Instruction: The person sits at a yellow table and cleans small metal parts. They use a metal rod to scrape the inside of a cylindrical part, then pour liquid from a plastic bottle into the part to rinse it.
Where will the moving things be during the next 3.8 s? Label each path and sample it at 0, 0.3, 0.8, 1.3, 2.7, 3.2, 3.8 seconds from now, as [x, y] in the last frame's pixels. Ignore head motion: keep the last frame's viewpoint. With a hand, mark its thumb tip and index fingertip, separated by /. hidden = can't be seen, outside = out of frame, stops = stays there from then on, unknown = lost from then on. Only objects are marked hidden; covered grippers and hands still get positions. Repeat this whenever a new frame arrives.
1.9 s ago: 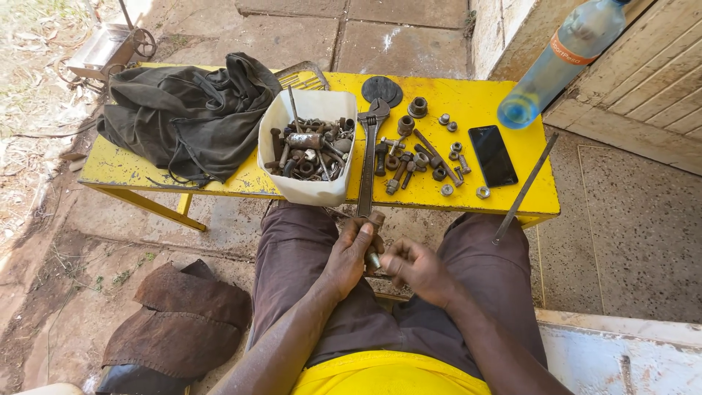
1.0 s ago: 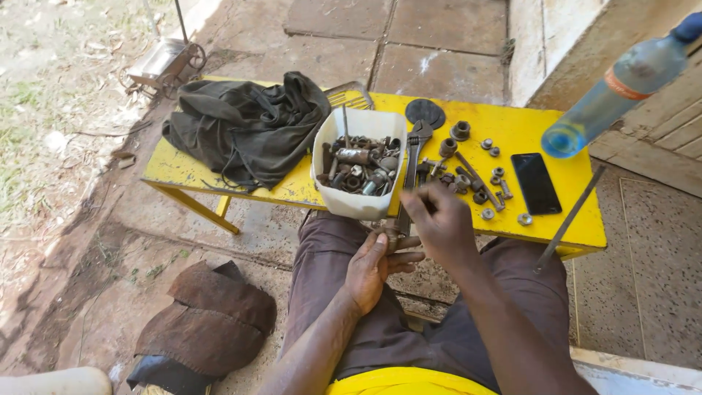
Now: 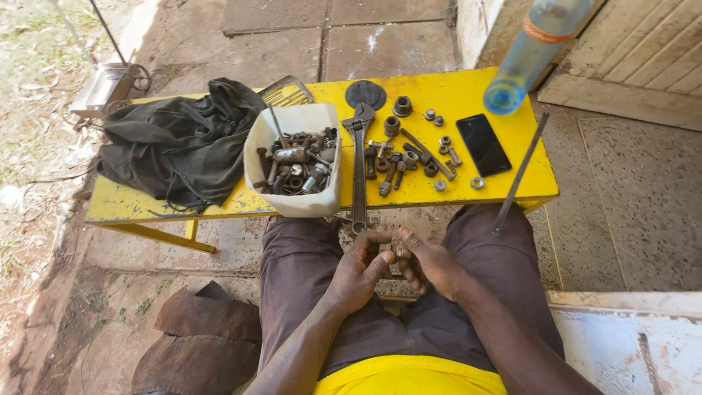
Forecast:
rusty cylindrical metal part: [386, 250] [389, 254] [372, 260] [372, 262] [377, 261] [382, 267] [371, 255]
short threaded metal fitting: [400, 248] [402, 250] [389, 261] [388, 263] hidden [394, 271] [387, 255]
left hand: [389, 253]/[390, 239] [388, 249]/[395, 235] [373, 236]/[374, 268] [371, 237]/[373, 267] [371, 236]/[382, 265] [382, 243]/[375, 262] [369, 231]/[382, 256]
right hand: [404, 229]/[400, 262] [403, 233]/[402, 268] [382, 260]/[391, 264] [382, 245]/[394, 273] [394, 239]/[392, 268] [389, 248]/[388, 281] [383, 265]/[388, 246]

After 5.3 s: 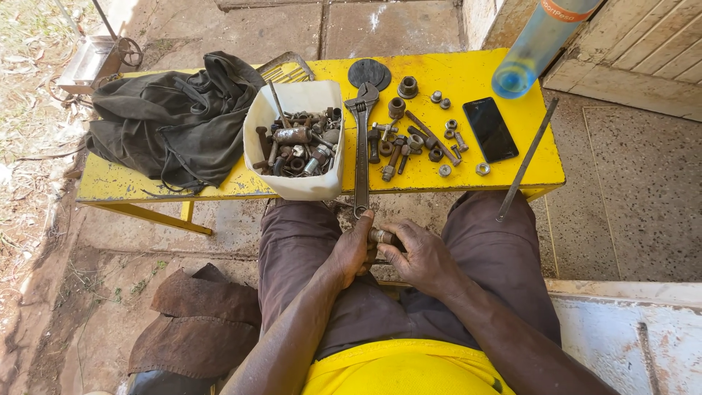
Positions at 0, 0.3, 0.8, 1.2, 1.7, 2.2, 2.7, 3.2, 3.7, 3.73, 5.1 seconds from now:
short threaded metal fitting: [382, 236] [383, 237] [388, 240] [390, 237] [389, 240] [390, 239] [391, 240] [390, 236] [390, 237] [391, 236] [390, 250]
left hand: [369, 209]/[383, 243] [372, 212]/[387, 244] [374, 218]/[382, 247] [370, 212]/[378, 248] [369, 214]/[379, 249] [373, 214]/[382, 244] [374, 216]/[381, 248] [365, 212]/[381, 242] [367, 215]/[383, 242] [369, 215]/[383, 243] [373, 222]/[377, 258]
right hand: [381, 240]/[380, 222] [381, 242]/[385, 231] [393, 225]/[394, 261] [388, 234]/[386, 223] [387, 238]/[393, 242] [388, 244]/[390, 230] [387, 239]/[393, 238] [387, 239]/[391, 229] [390, 240]/[392, 232] [390, 239]/[393, 233] [381, 256]/[393, 249]

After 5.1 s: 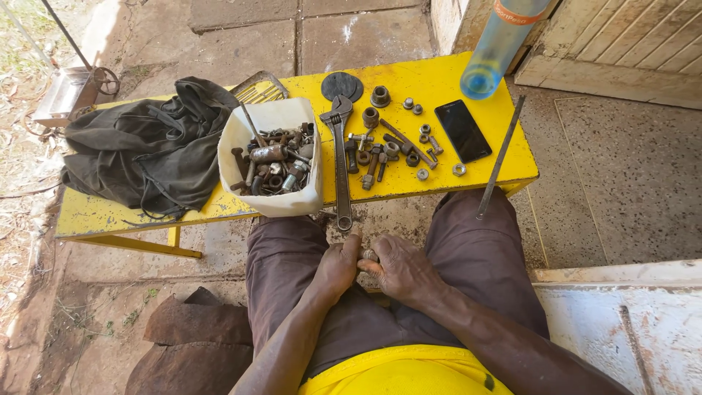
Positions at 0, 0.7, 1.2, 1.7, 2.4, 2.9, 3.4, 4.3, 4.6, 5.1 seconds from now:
rusty cylindrical metal part: [358, 256] [360, 252] hidden hidden hidden hidden [367, 244] [363, 247] [352, 242] [340, 240]
short threaded metal fitting: [371, 257] [373, 253] hidden hidden hidden hidden hidden [374, 248] [368, 243] [372, 234]
left hand: [353, 230]/[361, 265] [359, 228]/[356, 256] [376, 248]/[360, 267] [393, 287]/[364, 293] [382, 253]/[361, 274] [431, 315]/[394, 315] [358, 241]/[364, 222] [364, 231]/[363, 251] [343, 218]/[355, 246] [335, 214]/[346, 254]
right hand: [362, 264]/[375, 255] [370, 273]/[368, 248] [363, 269]/[376, 281] [355, 329]/[384, 325] [362, 280]/[366, 286] [328, 288]/[343, 306] [365, 238]/[381, 251] [365, 253]/[374, 243] [362, 245]/[361, 233] [371, 240]/[361, 219]

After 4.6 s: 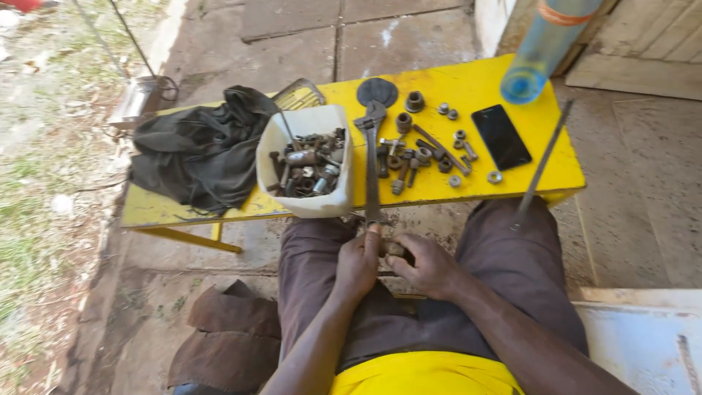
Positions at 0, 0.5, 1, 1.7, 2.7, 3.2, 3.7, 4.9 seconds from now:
rusty cylindrical metal part: [380, 247] [367, 245] [368, 245] hidden [384, 222] [384, 226] [385, 226] [381, 240]
short threaded metal fitting: [395, 249] [398, 240] [407, 244] hidden [440, 227] hidden hidden [428, 187]
long thin flat metal rod: [543, 165] [543, 165] [543, 165] [543, 165] [543, 165] [543, 165] [543, 165] [550, 256]
left hand: [371, 223]/[383, 251] [364, 218]/[373, 258] [359, 220]/[378, 257] [429, 199]/[430, 191] [370, 219]/[389, 203] [371, 220]/[392, 207] [373, 218]/[393, 205] [374, 217]/[394, 236]
right hand: [389, 251]/[389, 239] [398, 246]/[389, 225] [414, 234]/[395, 235] [412, 241]/[407, 244] [435, 218]/[427, 221] [418, 190]/[412, 191] [431, 191]/[422, 191] [430, 248]/[431, 241]

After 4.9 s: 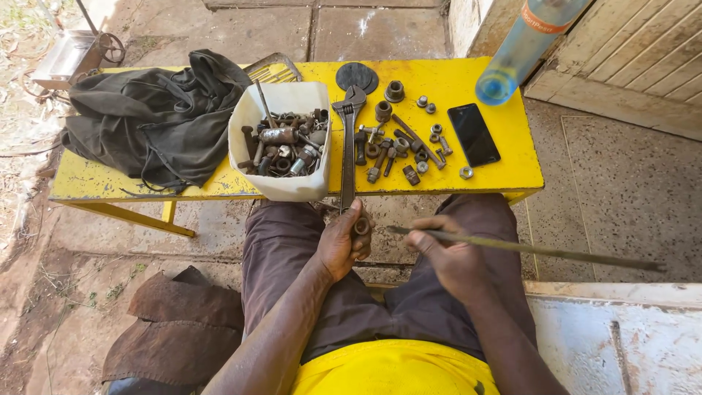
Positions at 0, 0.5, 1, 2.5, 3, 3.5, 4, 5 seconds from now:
long thin flat metal rod: [524, 248] [482, 305] [426, 317] [366, 246] [413, 254] [472, 265] [471, 246] [477, 272]
left hand: [356, 202]/[374, 224] [367, 211]/[371, 230] [364, 208]/[365, 230] [357, 210]/[359, 229] [354, 208]/[357, 227] [345, 204]/[361, 220] [350, 207]/[361, 228] [357, 203]/[367, 229]
right hand: [412, 236]/[414, 229] [381, 247]/[374, 240] [392, 271]/[365, 260] [380, 249]/[362, 243] [375, 241]/[367, 238] [378, 230]/[378, 228] [377, 228]/[366, 239] [381, 248]/[377, 239]

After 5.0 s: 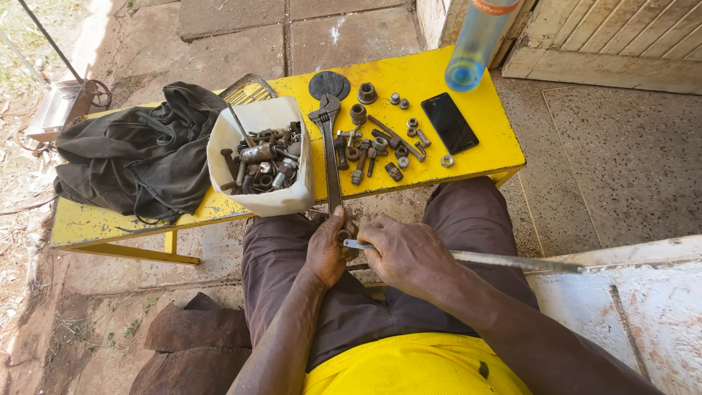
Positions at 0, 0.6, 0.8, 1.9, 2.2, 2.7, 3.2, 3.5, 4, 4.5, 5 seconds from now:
long thin flat metal rod: [463, 257] [449, 282] [359, 239] [443, 284] [436, 280] [454, 276] [458, 266] [440, 270] [436, 270] [454, 271] [459, 271]
left hand: [340, 207]/[353, 231] [331, 207]/[351, 225] [328, 206]/[347, 223] [331, 210]/[344, 217] [334, 212]/[346, 217] [332, 213]/[342, 220] [338, 212]/[350, 221] [336, 209]/[348, 216] [338, 211]/[349, 223] [333, 209]/[346, 217] [341, 212]/[355, 224]
right hand: [365, 247]/[361, 239] [356, 243]/[352, 238] [358, 241]/[352, 235] [356, 236]/[356, 239] [361, 243]/[357, 238] [370, 242]/[369, 239] [367, 235]/[366, 243] [365, 243]/[361, 237] [363, 249]/[360, 243] [377, 247]/[373, 229] [375, 243]/[365, 242]

